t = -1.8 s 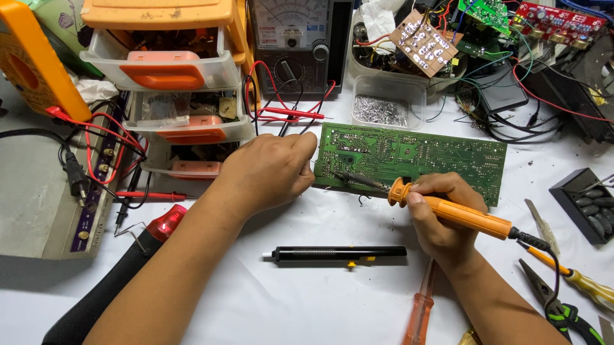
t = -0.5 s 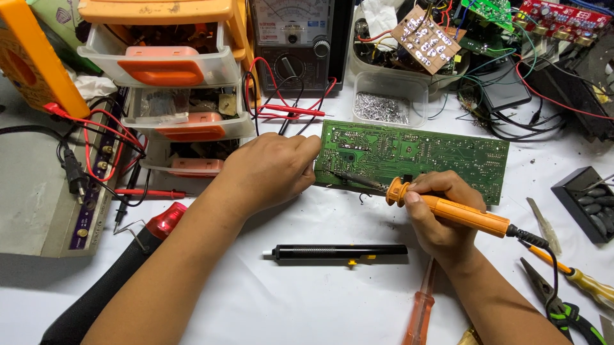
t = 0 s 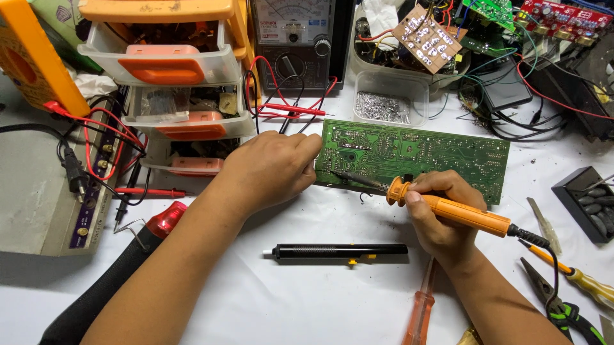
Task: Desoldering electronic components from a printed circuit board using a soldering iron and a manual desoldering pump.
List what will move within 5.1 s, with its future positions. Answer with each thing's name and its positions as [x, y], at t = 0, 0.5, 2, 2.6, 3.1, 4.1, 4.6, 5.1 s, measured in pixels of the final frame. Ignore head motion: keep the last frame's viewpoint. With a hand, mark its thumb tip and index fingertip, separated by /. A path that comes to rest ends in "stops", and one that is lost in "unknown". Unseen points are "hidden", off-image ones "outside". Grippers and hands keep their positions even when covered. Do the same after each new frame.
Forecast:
orange soldering iron: [430, 201] [430, 201] [429, 202] [430, 201] [430, 201] [444, 200] [449, 194] [455, 186]
left hand: [306, 158]/[308, 157] [301, 154]/[302, 151] [303, 158]/[306, 155] [305, 160]/[308, 155] [302, 154]/[303, 151] [298, 151]/[301, 147] [302, 145]/[298, 144] [305, 142]/[301, 142]
right hand: [412, 192]/[415, 191] [413, 191]/[416, 191] [411, 192]/[416, 192] [410, 192]/[415, 192] [412, 194]/[416, 192] [426, 188]/[430, 190] [434, 178]/[435, 182] [442, 172]/[440, 172]

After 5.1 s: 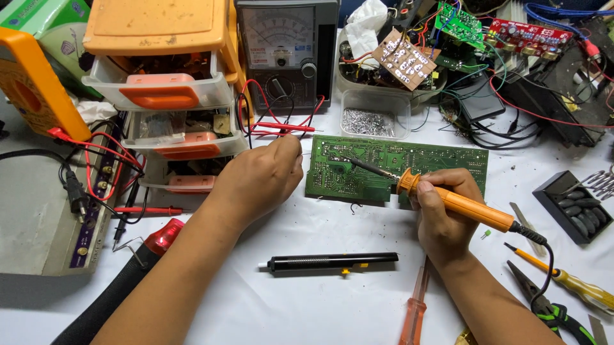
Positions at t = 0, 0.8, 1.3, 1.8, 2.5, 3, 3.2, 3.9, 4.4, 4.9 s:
orange soldering iron: [438, 194] [447, 187] [458, 183] [460, 183] [464, 181] [443, 185] [441, 185] [438, 186] stops
left hand: [296, 158]/[292, 158] [310, 152]/[309, 149] [312, 151]/[313, 144] [305, 147]/[307, 141] [309, 149]/[311, 142] [307, 148]/[309, 148] [307, 148]/[309, 146] [312, 147]/[311, 148] stops
right hand: [426, 181]/[424, 182] [435, 173]/[431, 176] [445, 167]/[441, 170] [447, 168]/[445, 170] [449, 164]/[447, 166] [431, 170]/[429, 173] [429, 172]/[428, 175] stops

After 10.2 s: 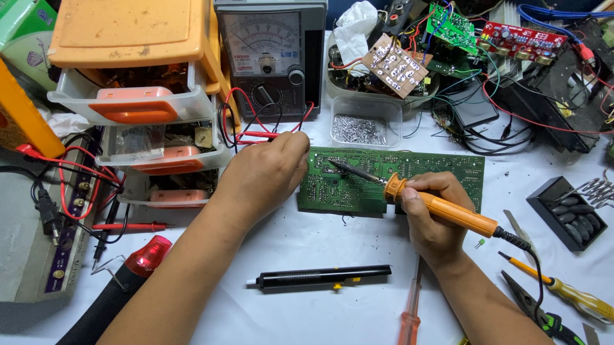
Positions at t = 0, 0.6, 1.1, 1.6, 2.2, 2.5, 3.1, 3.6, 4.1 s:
orange soldering iron: [424, 199] [423, 200] [423, 201] [422, 201] [442, 197] [444, 197] [448, 199] [497, 197] [492, 198]
left hand: [298, 160]/[301, 147] [299, 157]/[301, 146] [299, 155]/[301, 147] [299, 156]/[301, 147] [300, 156]/[302, 149] [298, 151]/[303, 145] [299, 153]/[305, 149] [301, 157]/[306, 151] [323, 157]/[325, 148]
right hand: [413, 187]/[413, 187] [413, 186]/[412, 187] [409, 187]/[411, 189] [409, 187]/[411, 190] [429, 182]/[427, 184] [431, 182]/[429, 184] [438, 183]/[435, 185] [484, 179]/[479, 179] [480, 182]/[473, 183]

